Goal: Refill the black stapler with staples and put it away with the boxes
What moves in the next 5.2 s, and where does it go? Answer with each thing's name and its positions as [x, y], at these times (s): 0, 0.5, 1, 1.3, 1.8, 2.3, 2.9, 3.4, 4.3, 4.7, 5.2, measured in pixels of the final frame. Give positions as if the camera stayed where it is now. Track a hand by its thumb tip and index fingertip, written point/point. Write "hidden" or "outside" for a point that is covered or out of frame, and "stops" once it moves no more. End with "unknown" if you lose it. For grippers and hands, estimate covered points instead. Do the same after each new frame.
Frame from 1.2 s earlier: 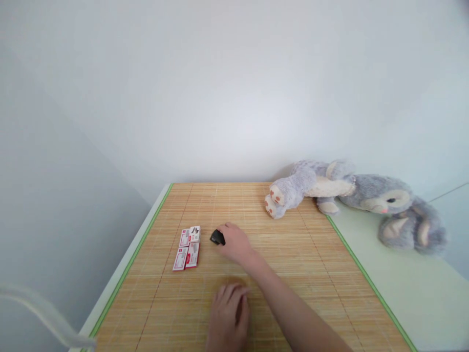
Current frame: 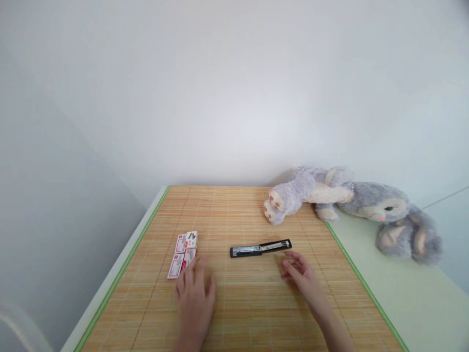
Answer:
black stapler: [260, 249] [260, 249] [260, 249] [260, 249] [260, 249] [260, 249] [257, 250] [256, 249] [260, 249] [246, 251] [270, 253]
red and white staple box with grey picture: [189, 258] [247, 289] [259, 279] [243, 283] [257, 281] [258, 282] [257, 279] [257, 279] [257, 279] [257, 279] [264, 282]
left hand: [210, 273]/[209, 254] [241, 299]/[251, 278] [236, 291]/[240, 269] [236, 293]/[240, 269] [237, 293]/[240, 272] [254, 292]/[257, 277] [241, 258]/[240, 248] [240, 259]/[240, 248] [240, 258]/[240, 248] [242, 261]/[241, 248] [249, 291]/[276, 278]
right hand: [286, 261]/[286, 254] [254, 284]/[253, 291] [271, 273]/[274, 276] [249, 278]/[249, 284] [270, 277]/[268, 277] [263, 290]/[257, 281] [249, 252]/[246, 250] [246, 252]/[242, 250] [281, 254]/[279, 238] [250, 256]/[246, 249] [267, 250]/[267, 245]

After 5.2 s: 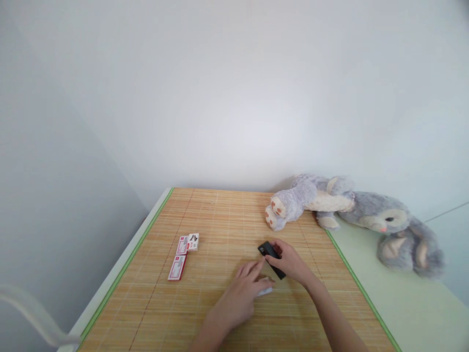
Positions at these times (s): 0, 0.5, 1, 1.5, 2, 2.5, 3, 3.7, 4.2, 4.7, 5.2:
black stapler: [271, 259] [264, 268] [259, 266] [259, 266] [259, 266] [259, 266] [259, 266] [260, 263] [259, 266] [317, 260] [317, 260]
red and white staple box with grey picture: [265, 288] [247, 275] [248, 274] [248, 274] hidden hidden hidden hidden hidden hidden hidden
red-bordered staple box: [177, 268] [177, 268] [178, 266] [207, 277] [250, 274] [250, 274] hidden hidden hidden hidden hidden
red-bordered staple box: [183, 245] [183, 245] [183, 245] [183, 245] [183, 245] [190, 270] [251, 273] [250, 274] [251, 273] [312, 263] [311, 268]
small white box with black picture: [193, 242] [193, 242] [193, 242] [193, 242] [193, 242] [193, 242] [193, 242] [248, 252] [249, 253] [303, 248] [300, 248]
left hand: [249, 296]/[277, 284] [239, 290]/[251, 258] [185, 268]/[176, 258] [210, 290]/[216, 265] [237, 267]/[236, 245] [192, 278]/[194, 253] [248, 279]/[249, 249] [248, 245]/[246, 243] [249, 270]/[243, 252] [315, 271]/[297, 246] [294, 267]/[295, 246]
right hand: [268, 256]/[268, 250] [265, 261]/[262, 257] [269, 262]/[264, 255] [266, 264]/[261, 258] [268, 264]/[263, 258] [266, 265]/[261, 260] [267, 266]/[262, 260] [256, 277]/[258, 260] [257, 292]/[262, 262] [320, 285]/[321, 256] [318, 283]/[320, 258]

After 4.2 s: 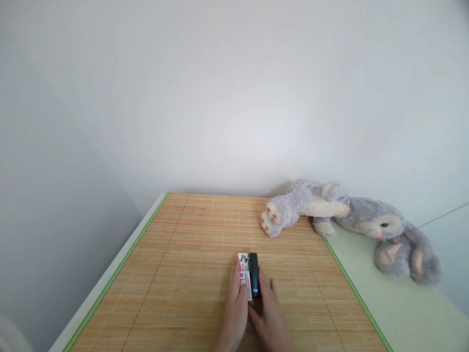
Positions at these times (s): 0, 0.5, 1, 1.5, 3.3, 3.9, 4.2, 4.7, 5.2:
black stapler: [254, 275] [313, 268] stops
red-bordered staple box: [245, 284] [308, 272] [308, 277] stops
small white box with black picture: [243, 261] [299, 255] stops
left hand: [243, 280]/[238, 260] [311, 280]/[293, 254] [289, 276]/[291, 254] [299, 285]/[299, 260] [233, 241]/[238, 245] [226, 289]/[226, 266] [231, 287]/[230, 262] unknown
right hand: [251, 303]/[257, 271] [316, 296]/[317, 264] [314, 293]/[317, 266] [312, 292]/[316, 267] [319, 307]/[320, 279] [269, 321]/[262, 295] [259, 287]/[262, 263] stops

